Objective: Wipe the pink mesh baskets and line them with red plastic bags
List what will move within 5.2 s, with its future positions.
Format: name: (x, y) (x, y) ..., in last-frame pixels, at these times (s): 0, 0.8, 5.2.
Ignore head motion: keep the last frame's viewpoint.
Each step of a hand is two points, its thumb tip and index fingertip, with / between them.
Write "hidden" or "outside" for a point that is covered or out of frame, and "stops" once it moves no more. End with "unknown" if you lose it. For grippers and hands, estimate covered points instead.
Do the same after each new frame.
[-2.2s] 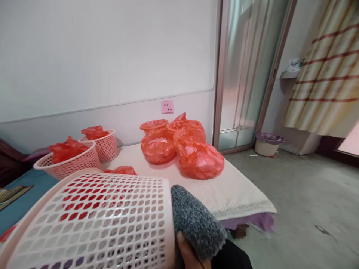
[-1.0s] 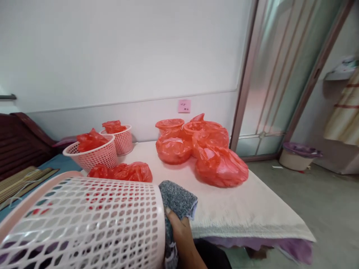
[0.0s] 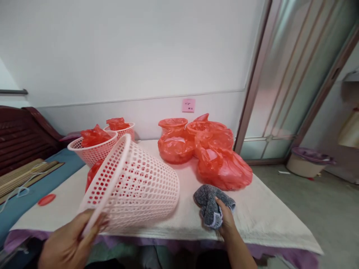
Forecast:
pink mesh basket: (132, 187) (168, 177) (144, 206)
gray cleaning cloth: (212, 204) (218, 206) (213, 212)
red plastic bag: (142, 168) (142, 168) (126, 249)
left hand: (105, 218)/(110, 213) (181, 200)/(177, 198) (72, 267)/(70, 240)
right hand: (214, 197)/(213, 197) (234, 202)/(237, 205) unknown

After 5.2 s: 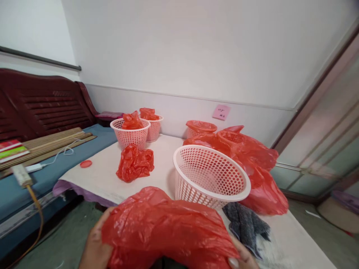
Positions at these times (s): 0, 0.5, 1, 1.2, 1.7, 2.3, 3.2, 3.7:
red plastic bag: (168, 232) (197, 218) (278, 198) (264, 187) (237, 177) (217, 163) (212, 165) (209, 167)
left hand: (133, 229)/(124, 205) (129, 185)/(126, 166) (190, 139)/(187, 134) (198, 143)/(196, 138) (205, 156)/(201, 160) (211, 156)/(208, 156) (193, 168)/(195, 164) (181, 169)/(179, 171)

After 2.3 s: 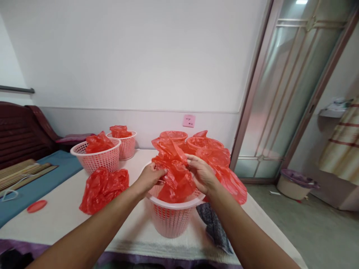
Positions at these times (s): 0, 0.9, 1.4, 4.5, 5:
pink mesh basket: (173, 209) (173, 209) (173, 209) (180, 185) (179, 187)
red plastic bag: (174, 173) (172, 176) (169, 178) stops
left hand: (168, 168)/(168, 168) (154, 183)/(156, 178) (142, 187)/(141, 189) unknown
right hand: (187, 161)/(186, 156) (191, 180)/(181, 177) (199, 188)/(193, 189) (194, 198)/(194, 192) (202, 199)/(193, 198)

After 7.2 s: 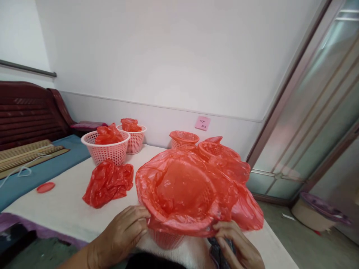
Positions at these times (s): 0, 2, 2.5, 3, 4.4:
pink mesh basket: (174, 220) (186, 222) (178, 223) (183, 216) (170, 219)
red plastic bag: (182, 193) (176, 211) (169, 207) (170, 208) (168, 212)
right hand: (221, 239)/(217, 239) (220, 203)/(218, 200) (214, 207)/(211, 206) (217, 213)/(210, 206) (216, 202)/(214, 209)

